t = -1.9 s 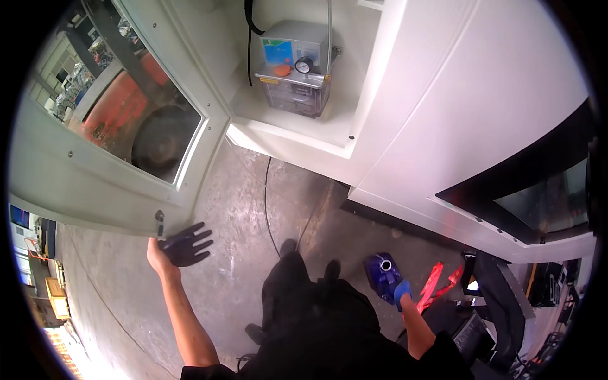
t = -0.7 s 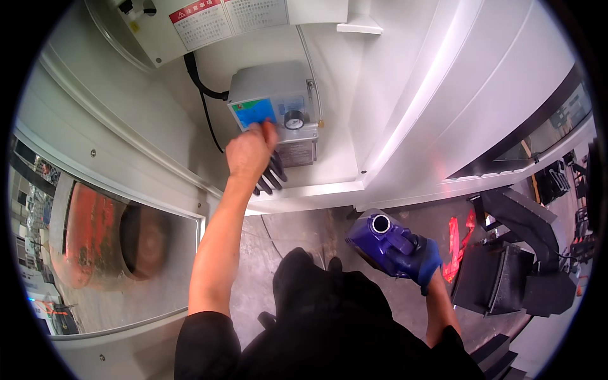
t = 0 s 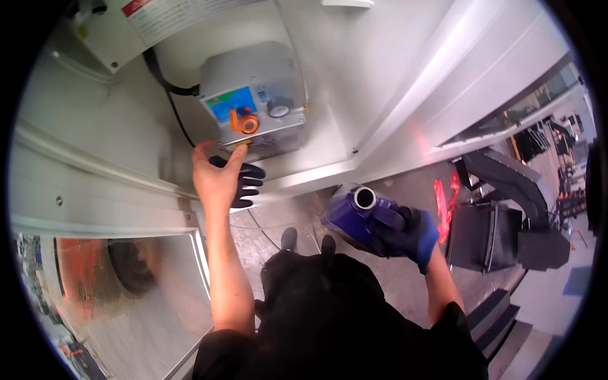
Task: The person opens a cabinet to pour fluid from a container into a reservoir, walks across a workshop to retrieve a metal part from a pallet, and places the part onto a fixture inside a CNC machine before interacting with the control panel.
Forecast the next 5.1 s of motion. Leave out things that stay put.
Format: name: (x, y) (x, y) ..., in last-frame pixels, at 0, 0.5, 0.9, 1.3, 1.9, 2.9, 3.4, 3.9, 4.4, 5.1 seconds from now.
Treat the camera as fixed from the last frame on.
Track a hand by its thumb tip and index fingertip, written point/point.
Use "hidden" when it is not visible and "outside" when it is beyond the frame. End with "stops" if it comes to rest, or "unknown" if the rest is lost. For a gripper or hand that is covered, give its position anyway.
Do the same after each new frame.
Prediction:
purple plastic oil jug: (366, 223) (364, 216) (365, 217) (383, 215) (359, 184) (341, 151) (336, 150) (333, 147) stops
loose dark work glove: (242, 182) hidden hidden hidden (269, 200) (247, 173) (289, 196) (293, 196) stops
left hand: (240, 147)/(208, 144) (351, 231)/(363, 202) (356, 226)/(358, 216) (356, 218)/(364, 198) (279, 172)/(274, 150) (243, 148)/(233, 129) (283, 169)/(278, 157) (288, 169)/(287, 154) stops
right hand: (377, 231)/(388, 222) (359, 232)/(364, 217) (362, 238)/(364, 217) (408, 243)/(414, 204) (383, 229)/(393, 202) (387, 187)/(386, 167) (385, 178)/(387, 161) (381, 167)/(386, 150) (381, 166)/(394, 145) (357, 165)/(379, 140)

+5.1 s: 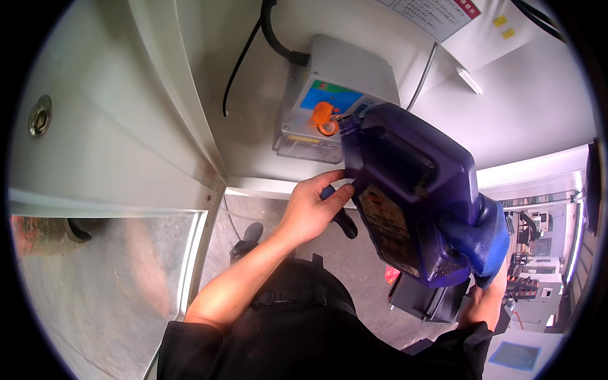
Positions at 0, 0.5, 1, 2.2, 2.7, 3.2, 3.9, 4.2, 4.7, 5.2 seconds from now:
purple plastic oil jug: (410, 190) (412, 191) (413, 191) (419, 193) (421, 193) (422, 192) (423, 192) (422, 192) (430, 194) (430, 193)
loose dark work glove: (341, 216) (342, 216) (343, 215) (348, 218) (349, 218) (349, 217) (351, 218) stops
left hand: (348, 188)/(350, 174) (348, 189)/(351, 174) (350, 190)/(352, 175) (359, 193)/(355, 181) (355, 192)/(358, 176) (358, 192)/(358, 177) (359, 192)/(360, 177) (358, 192)/(360, 176) (365, 192)/(366, 175) (364, 192)/(366, 175)
right hand: (444, 222)/(455, 205) (438, 226)/(457, 203) (440, 224)/(458, 207) (454, 226)/(474, 205) (454, 226)/(473, 207) (449, 230)/(471, 206) (450, 231)/(471, 207) (448, 230)/(466, 207) (455, 226)/(479, 199) (455, 231)/(482, 203)

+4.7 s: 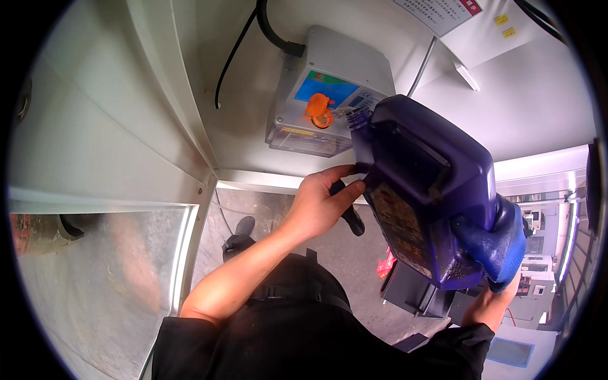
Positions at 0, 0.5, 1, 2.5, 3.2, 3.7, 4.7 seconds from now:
right hand: (452, 221)/(475, 194) (452, 226)/(479, 198) (455, 224)/(483, 195) (452, 232)/(479, 196) (459, 226)/(486, 190) (454, 230)/(480, 192) (458, 230)/(487, 190)

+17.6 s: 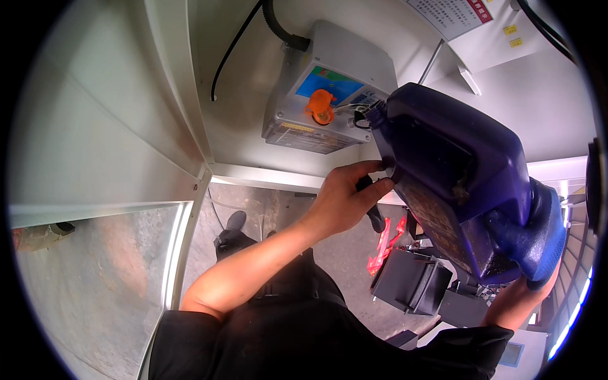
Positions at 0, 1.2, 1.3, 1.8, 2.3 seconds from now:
right hand: (489, 222)/(514, 181) (502, 218)/(527, 181) stops

